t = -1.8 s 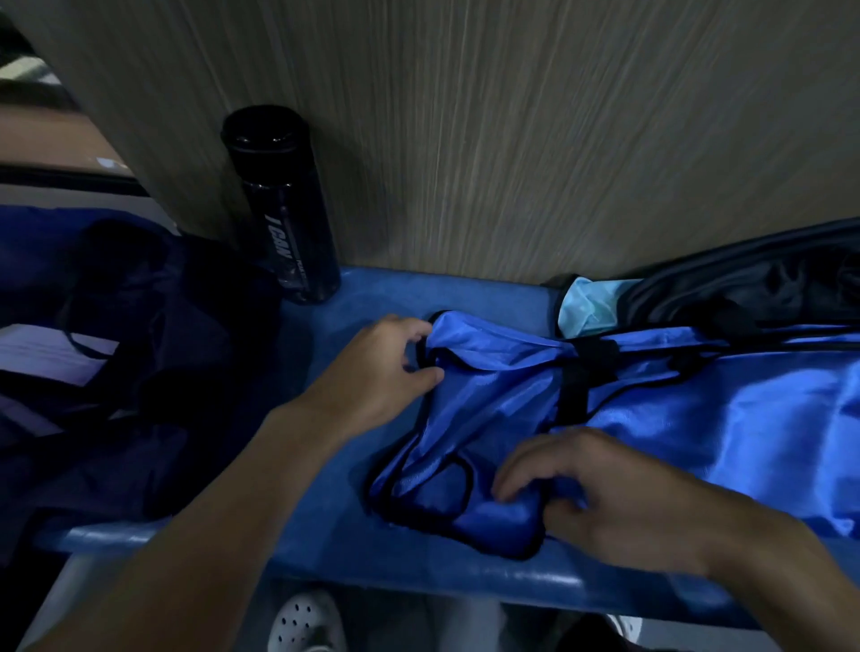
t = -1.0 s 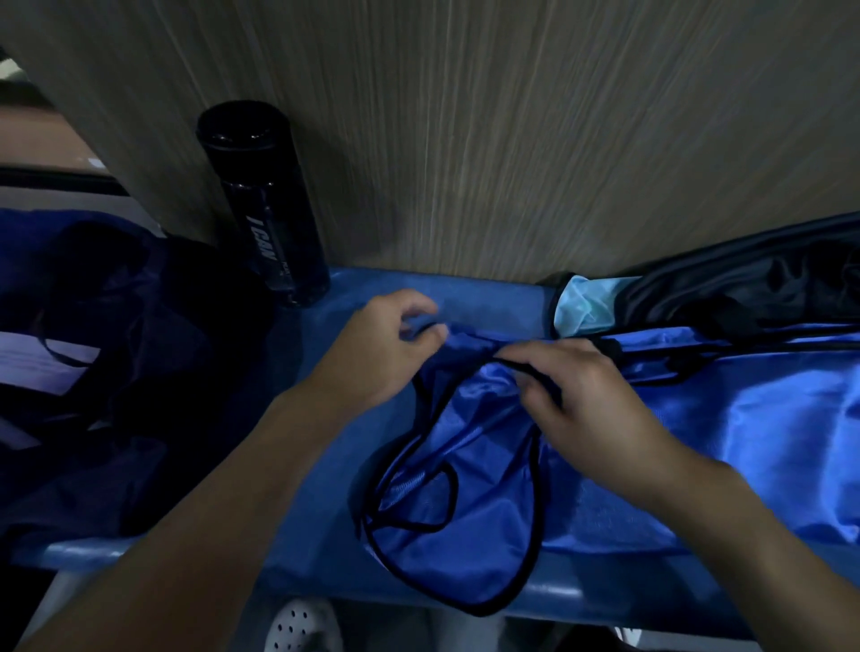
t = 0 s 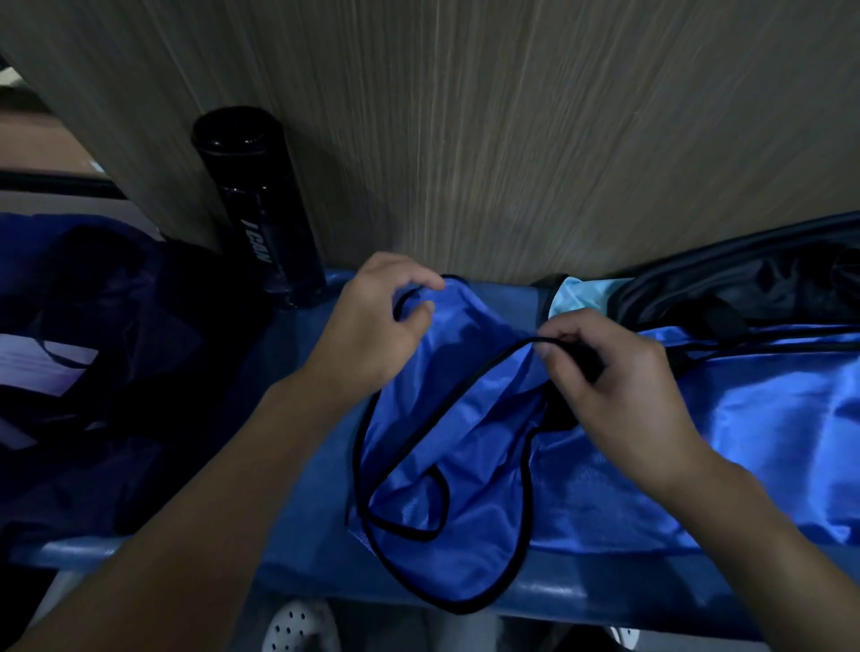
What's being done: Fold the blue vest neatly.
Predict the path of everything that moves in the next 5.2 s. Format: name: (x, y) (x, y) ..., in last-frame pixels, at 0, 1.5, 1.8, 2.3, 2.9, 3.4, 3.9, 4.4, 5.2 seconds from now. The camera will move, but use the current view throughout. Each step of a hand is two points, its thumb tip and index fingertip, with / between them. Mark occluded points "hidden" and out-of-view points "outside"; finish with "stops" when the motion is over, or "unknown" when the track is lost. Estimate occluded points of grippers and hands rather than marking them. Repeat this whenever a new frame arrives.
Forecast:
blue satin vest with black trim: (712, 423) (667, 430) (671, 422) (681, 412) (690, 451) (694, 450) (699, 435) (690, 431) (676, 425)
left hand: (433, 303)/(446, 286) (453, 307)/(427, 348) (484, 347)/(481, 348) (480, 357)/(483, 354) (463, 345)/(459, 360) (466, 353)/(458, 369) (473, 356)/(468, 379) (490, 349)/(446, 392) (429, 325)/(402, 287)
right hand: (540, 346)/(535, 343) (482, 387)/(479, 383) (491, 351)/(519, 357) (487, 355)/(526, 358) (525, 511)/(500, 505) (509, 481)/(511, 484) (514, 362)/(528, 384) (505, 359)/(543, 397) (480, 387)/(483, 392)

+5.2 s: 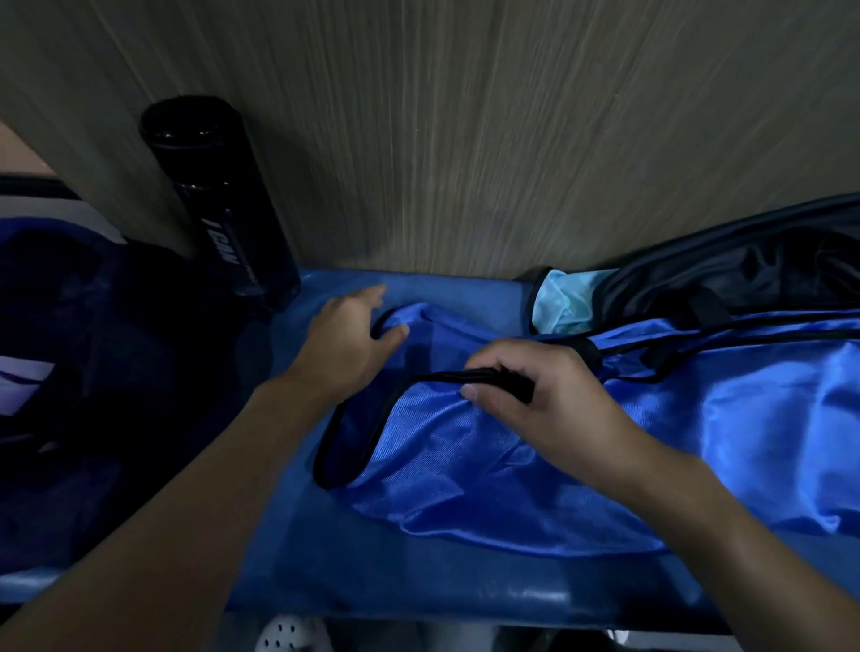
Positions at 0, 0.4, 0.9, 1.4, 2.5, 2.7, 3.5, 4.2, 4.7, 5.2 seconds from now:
blue satin vest with black trim: (665, 419) (671, 417) (648, 408) (550, 515) (643, 465) (640, 470) (576, 488) (667, 474) (675, 478) (690, 469)
left hand: (410, 323)/(381, 284) (396, 286)/(412, 283) (426, 336)/(420, 305) (293, 366)/(303, 359) (427, 447)/(426, 407) (427, 473)/(434, 394) (797, 400)/(787, 355) outside outside outside
right hand: (463, 388)/(467, 393) (469, 372)/(473, 375) (434, 319)/(435, 316) (426, 387)/(416, 353) (491, 448)/(506, 434) (485, 464)/(495, 420) outside outside outside outside

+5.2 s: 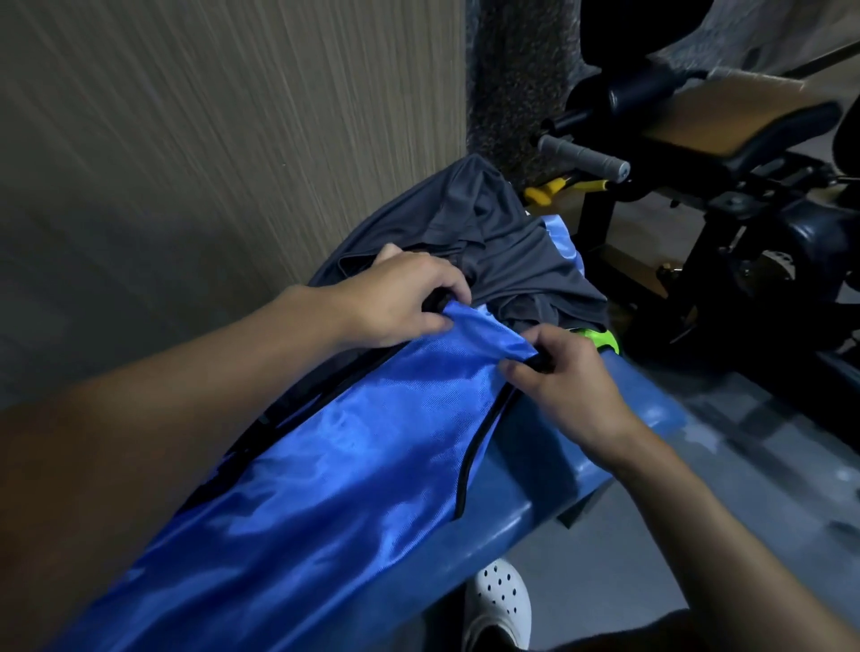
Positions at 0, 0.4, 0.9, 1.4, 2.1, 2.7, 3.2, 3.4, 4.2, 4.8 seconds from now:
blue satin vest with black trim: (302, 504) (201, 589) (150, 630) (190, 618) (202, 617) (198, 632) (191, 641) outside outside outside
left hand: (455, 320)/(471, 302) (340, 378)/(360, 375) (290, 451)/(328, 387) (346, 432)/(369, 370) (356, 437)/(377, 376) (348, 467)/(362, 403) (326, 498)/(343, 431) (324, 523)/(342, 453) outside outside
right hand: (498, 362)/(508, 361) (434, 451)/(419, 425) (426, 428)/(429, 425) (413, 498)/(427, 470) (442, 472)/(452, 477) (411, 510)/(436, 492) (404, 522)/(416, 462) (401, 544)/(403, 473) outside outside

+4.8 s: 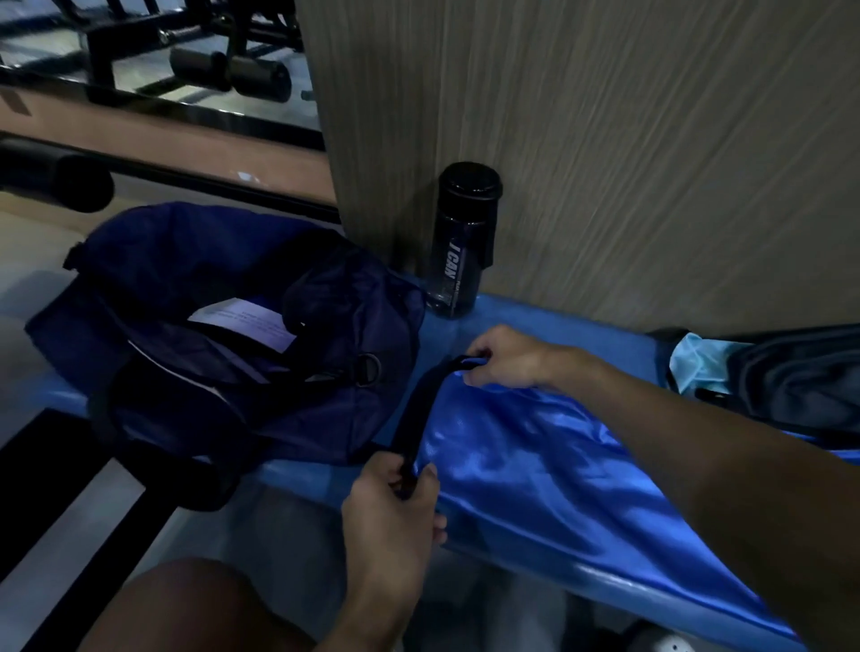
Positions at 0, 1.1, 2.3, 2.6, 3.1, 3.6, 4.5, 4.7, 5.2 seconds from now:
blue satin vest with black trim: (591, 484) (756, 525) (699, 535) (696, 526) (693, 495) (621, 458) (600, 495) (595, 486) (588, 490)
left hand: (430, 463)/(421, 476) (779, 599)/(757, 533) (848, 530)/outside (838, 490)/outside (758, 413)/(777, 419) (601, 390)/(634, 374) (653, 436)/(635, 392) (620, 436)/(608, 388) (602, 454)/(604, 407)
right hand: (465, 380)/(465, 375) (706, 431)/(683, 414) outside outside outside (702, 508)/(694, 485) (720, 473)/(716, 478) (732, 489)/(748, 508) (669, 498)/(677, 462)

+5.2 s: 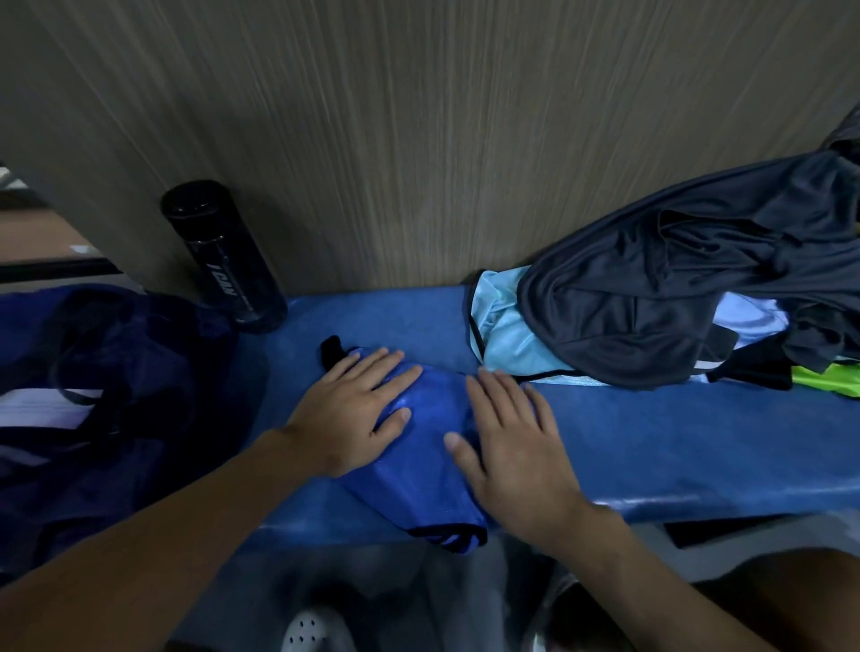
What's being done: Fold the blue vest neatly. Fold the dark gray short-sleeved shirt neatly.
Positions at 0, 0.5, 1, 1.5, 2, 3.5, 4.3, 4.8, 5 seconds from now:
blue satin vest with black trim: (421, 444) (350, 425) (288, 312) (312, 275) hidden hidden hidden hidden hidden
dark gray short-sleeved shirt: (699, 262) (699, 262) (699, 262) (699, 262) (699, 262) (715, 273) outside outside outside
left hand: (404, 409)/(412, 365) (372, 424)/(378, 382) (350, 343)/(347, 308) (355, 315)/(349, 286) (507, 275)/(505, 260) (772, 216)/(716, 209) (858, 98)/outside outside outside
right hand: (452, 428)/(474, 392) (391, 432)/(422, 409) (379, 353)/(387, 312) (383, 317)/(394, 287) (562, 286)/(570, 275) outside outside unknown

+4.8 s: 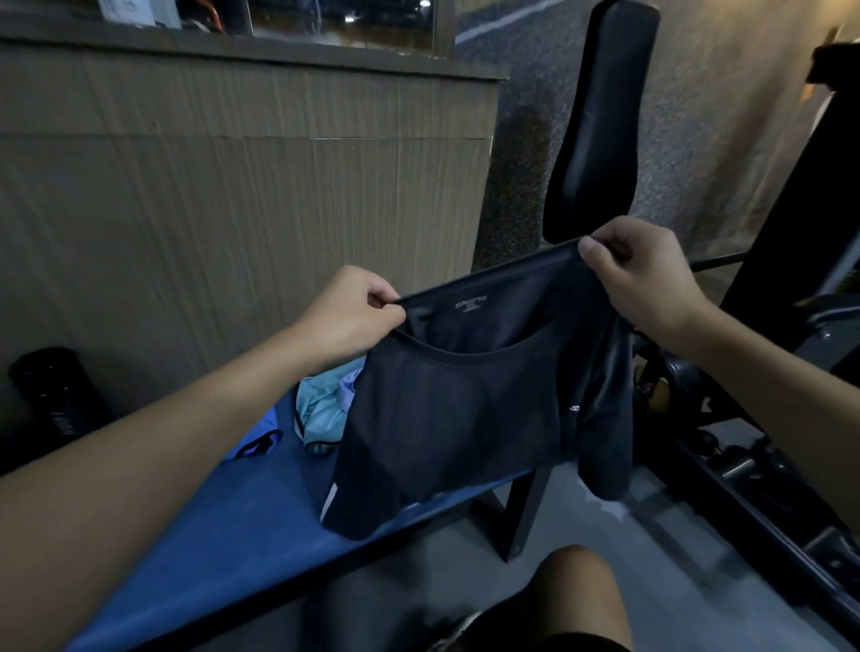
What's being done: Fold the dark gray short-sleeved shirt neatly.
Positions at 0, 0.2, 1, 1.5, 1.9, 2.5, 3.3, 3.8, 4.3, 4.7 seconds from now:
dark gray short-sleeved shirt: (477, 397) (503, 397) (414, 471) (406, 450) (377, 466) (398, 461) (395, 478) (371, 487) (362, 497) (377, 494)
left hand: (394, 310)/(406, 319) (385, 271)/(392, 294) (337, 356)/(314, 353) (269, 308)/(261, 346) (269, 304)/(278, 335) (249, 326)/(252, 344) (363, 317)/(345, 362) (370, 342)/(359, 376) (344, 368)/(359, 390) (341, 379)/(352, 381)
right hand: (582, 239)/(585, 255) (598, 241)/(602, 261) (536, 306)/(545, 326) (502, 305)/(502, 319) (489, 300)/(501, 322) (501, 294)/(508, 310) (411, 327)/(432, 349) (381, 363)/(369, 372) (371, 388)/(355, 300) (357, 360)/(378, 356)

